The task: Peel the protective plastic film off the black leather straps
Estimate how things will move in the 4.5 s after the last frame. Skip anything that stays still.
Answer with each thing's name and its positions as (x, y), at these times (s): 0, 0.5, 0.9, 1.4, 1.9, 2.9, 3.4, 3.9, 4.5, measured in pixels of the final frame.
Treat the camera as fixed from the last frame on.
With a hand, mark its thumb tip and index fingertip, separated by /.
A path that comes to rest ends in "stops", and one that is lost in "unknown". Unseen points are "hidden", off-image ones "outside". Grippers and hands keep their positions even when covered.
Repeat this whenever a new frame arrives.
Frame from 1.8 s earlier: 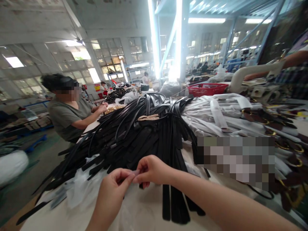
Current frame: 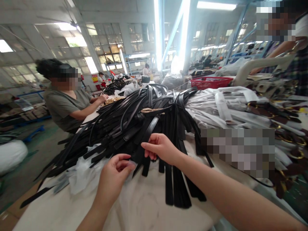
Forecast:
clear plastic film sleeve: (126, 189) (128, 193) (129, 193) (133, 182) (135, 189) hidden hidden hidden (123, 211)
black leather strap: (149, 130) (149, 133) (147, 136) (147, 142) (144, 154) (131, 169) (141, 172) (144, 166) (137, 172)
left hand: (135, 163)/(130, 157) (136, 166)/(131, 159) (137, 167)/(132, 160) (140, 168)/(133, 161) (140, 167)/(134, 157) unknown
right hand: (141, 144)/(148, 147) (140, 147)/(149, 150) (137, 152)/(147, 155) (141, 141)/(146, 148) (141, 146)/(142, 153) (134, 189)/(125, 170) (138, 153)/(138, 163) (151, 142)/(140, 144) (139, 157)/(131, 160)

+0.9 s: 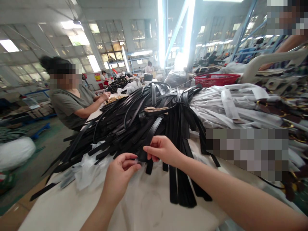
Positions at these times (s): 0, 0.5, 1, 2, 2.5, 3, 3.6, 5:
clear plastic film sleeve: (132, 189) (137, 179) (138, 185) hidden hidden hidden (127, 206) (139, 208)
black leather strap: (151, 133) (150, 140) (148, 151) (135, 165) (145, 169) (149, 163) (141, 169) (145, 178)
right hand: (141, 149)/(151, 152) (145, 139)/(149, 146) (145, 143)/(146, 151) (139, 186)/(129, 166) (141, 150)/(142, 160) (156, 140)/(144, 141) (143, 154)/(135, 157) (152, 141)/(159, 143)

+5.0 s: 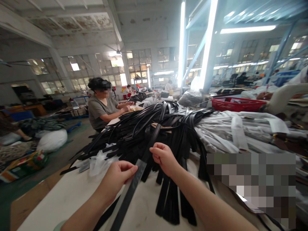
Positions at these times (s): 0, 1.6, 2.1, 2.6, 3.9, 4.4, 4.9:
black leather strap: hidden (105, 221) (130, 188) (141, 171) (145, 151) (146, 150) (146, 148)
right hand: (149, 150)/(155, 153) (140, 165)/(141, 173) (132, 178)/(138, 189) (136, 167)/(128, 176) (141, 159)/(148, 170) (142, 157)/(147, 169) (140, 154)/(139, 170)

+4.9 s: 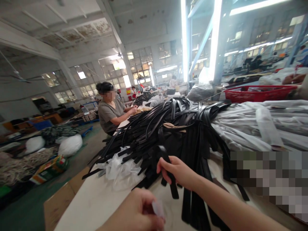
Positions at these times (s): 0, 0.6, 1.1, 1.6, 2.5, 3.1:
black leather strap: (162, 150) (163, 150) (160, 151) (175, 135) (171, 142) (170, 143)
clear plastic film sleeve: hidden (158, 183) (154, 182) (153, 189) (160, 204) (160, 207)
right hand: (158, 158)/(159, 173) (155, 168)/(160, 170) (153, 173)/(161, 173) (168, 146)/(167, 152) (162, 160)/(164, 165) (160, 162)/(164, 167)

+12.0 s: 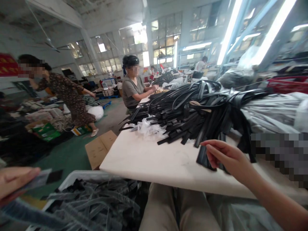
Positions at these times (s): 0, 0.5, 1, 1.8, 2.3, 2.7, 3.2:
clear plastic film sleeve: hidden hidden (157, 125) (167, 131) (168, 136) (169, 137) (166, 135)
right hand: (208, 147)/(202, 146) (173, 131)/(169, 127) (173, 131)/(172, 128) (173, 128)/(172, 132) (171, 136)/(171, 137) (184, 130)/(181, 127) (191, 127)/(192, 124)

